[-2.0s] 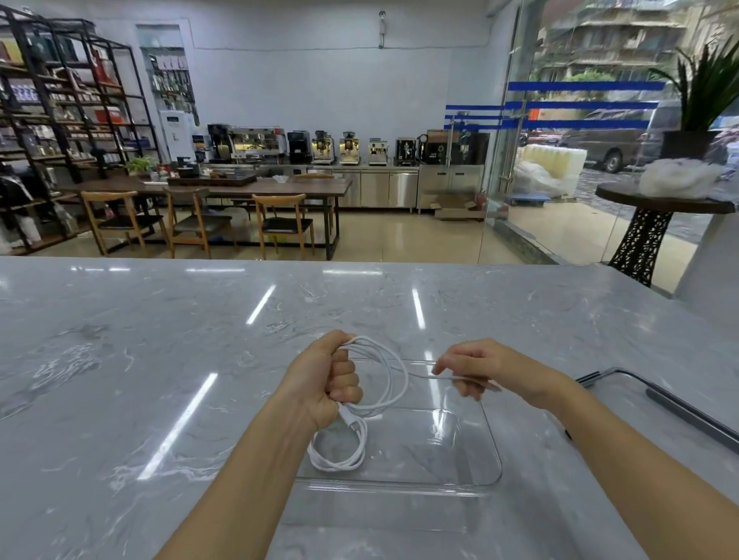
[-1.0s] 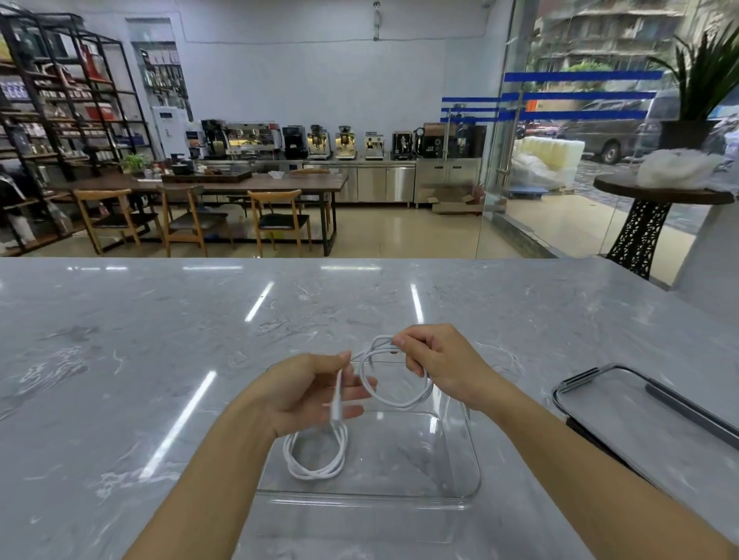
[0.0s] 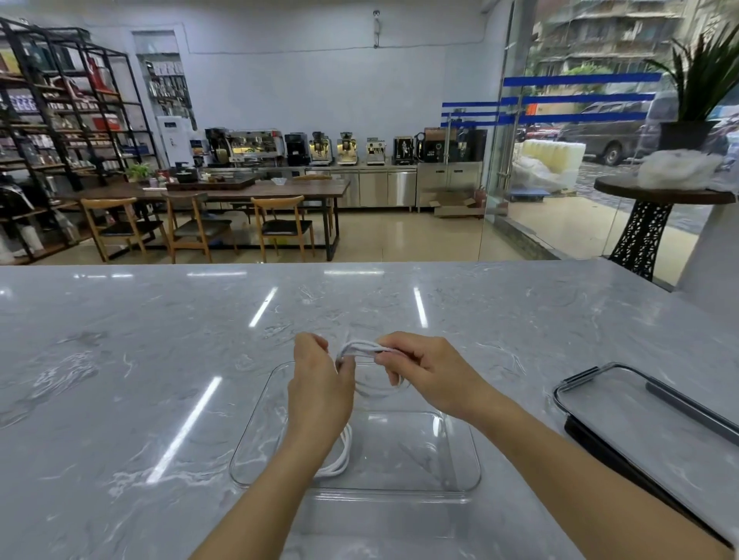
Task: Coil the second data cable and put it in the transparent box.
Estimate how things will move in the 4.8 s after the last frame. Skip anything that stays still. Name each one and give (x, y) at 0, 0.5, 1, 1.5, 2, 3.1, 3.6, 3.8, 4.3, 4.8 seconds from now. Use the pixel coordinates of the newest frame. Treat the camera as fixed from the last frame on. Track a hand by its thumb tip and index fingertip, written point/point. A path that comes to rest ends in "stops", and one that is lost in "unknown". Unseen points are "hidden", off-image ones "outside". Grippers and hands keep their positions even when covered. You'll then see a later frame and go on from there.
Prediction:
white data cable: (372, 365) (364, 377) (365, 371) (380, 385) (383, 379) (397, 399) (395, 407) (389, 402) (386, 427) (396, 456)
left hand: (347, 348)/(329, 345) (357, 354)/(357, 366) (343, 348)/(345, 368) (354, 353)/(356, 375) (372, 351)/(381, 367) (374, 368)/(378, 376) (382, 388)/(381, 376) (374, 368)/(370, 373) (375, 415)/(366, 399) (379, 428)/(376, 418)
right hand: (375, 352)/(368, 363) (385, 382)/(374, 383) (363, 381)/(374, 335) (379, 379)/(378, 356) (390, 355)/(388, 348) (393, 359)/(371, 348) (387, 366)/(382, 370) (386, 367)/(395, 357) (392, 387)/(400, 377) (416, 415)/(402, 410)

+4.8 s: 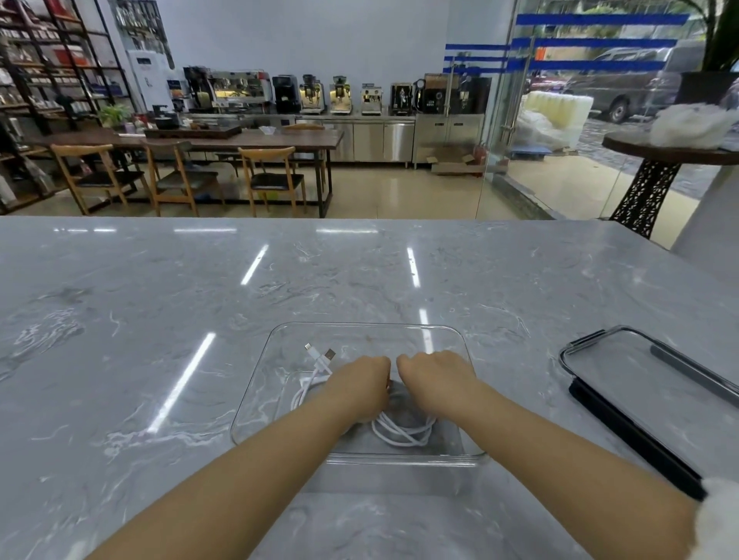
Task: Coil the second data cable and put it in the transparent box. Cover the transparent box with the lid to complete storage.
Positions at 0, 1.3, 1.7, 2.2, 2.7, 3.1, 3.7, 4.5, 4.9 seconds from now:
clear lid with black latches: (658, 403) (709, 423) (703, 425) outside (645, 356) (498, 342) (365, 374) (365, 384) (362, 381)
left hand: (382, 390)/(379, 379) (612, 369)/(554, 347) (588, 371)/(565, 374) (596, 259)/(611, 262) (513, 289)/(509, 274) (392, 261)/(383, 262) (263, 331)/(251, 330) (275, 340)/(269, 348) (275, 332)/(266, 341)
right hand: (421, 378)/(407, 372) outside outside outside outside (591, 327)/(594, 340) (479, 344)/(489, 366) (473, 361)/(493, 389) (471, 363)/(491, 388)

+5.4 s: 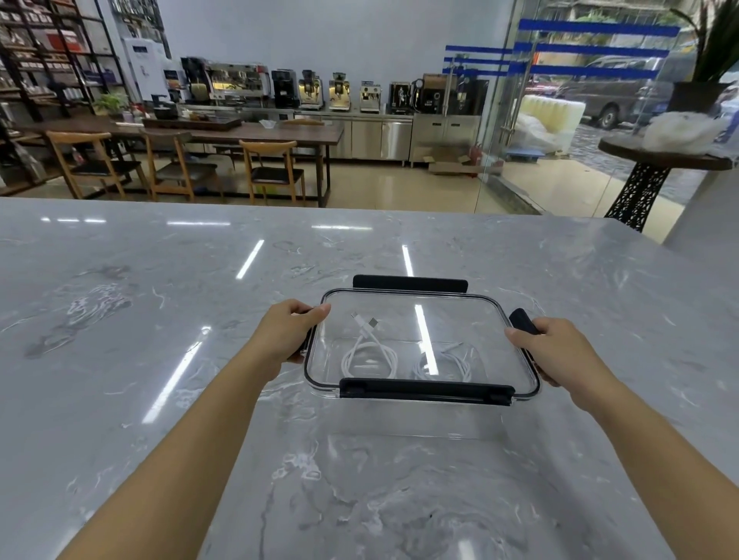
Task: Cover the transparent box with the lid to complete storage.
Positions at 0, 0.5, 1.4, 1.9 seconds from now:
left hand: (330, 301)/(323, 317) (331, 333)/(308, 339) (335, 326)/(318, 331) (418, 383)/(418, 323)
right hand: (506, 329)/(527, 348) (501, 330)/(514, 341) (487, 327)/(518, 346) (435, 312)/(435, 275)

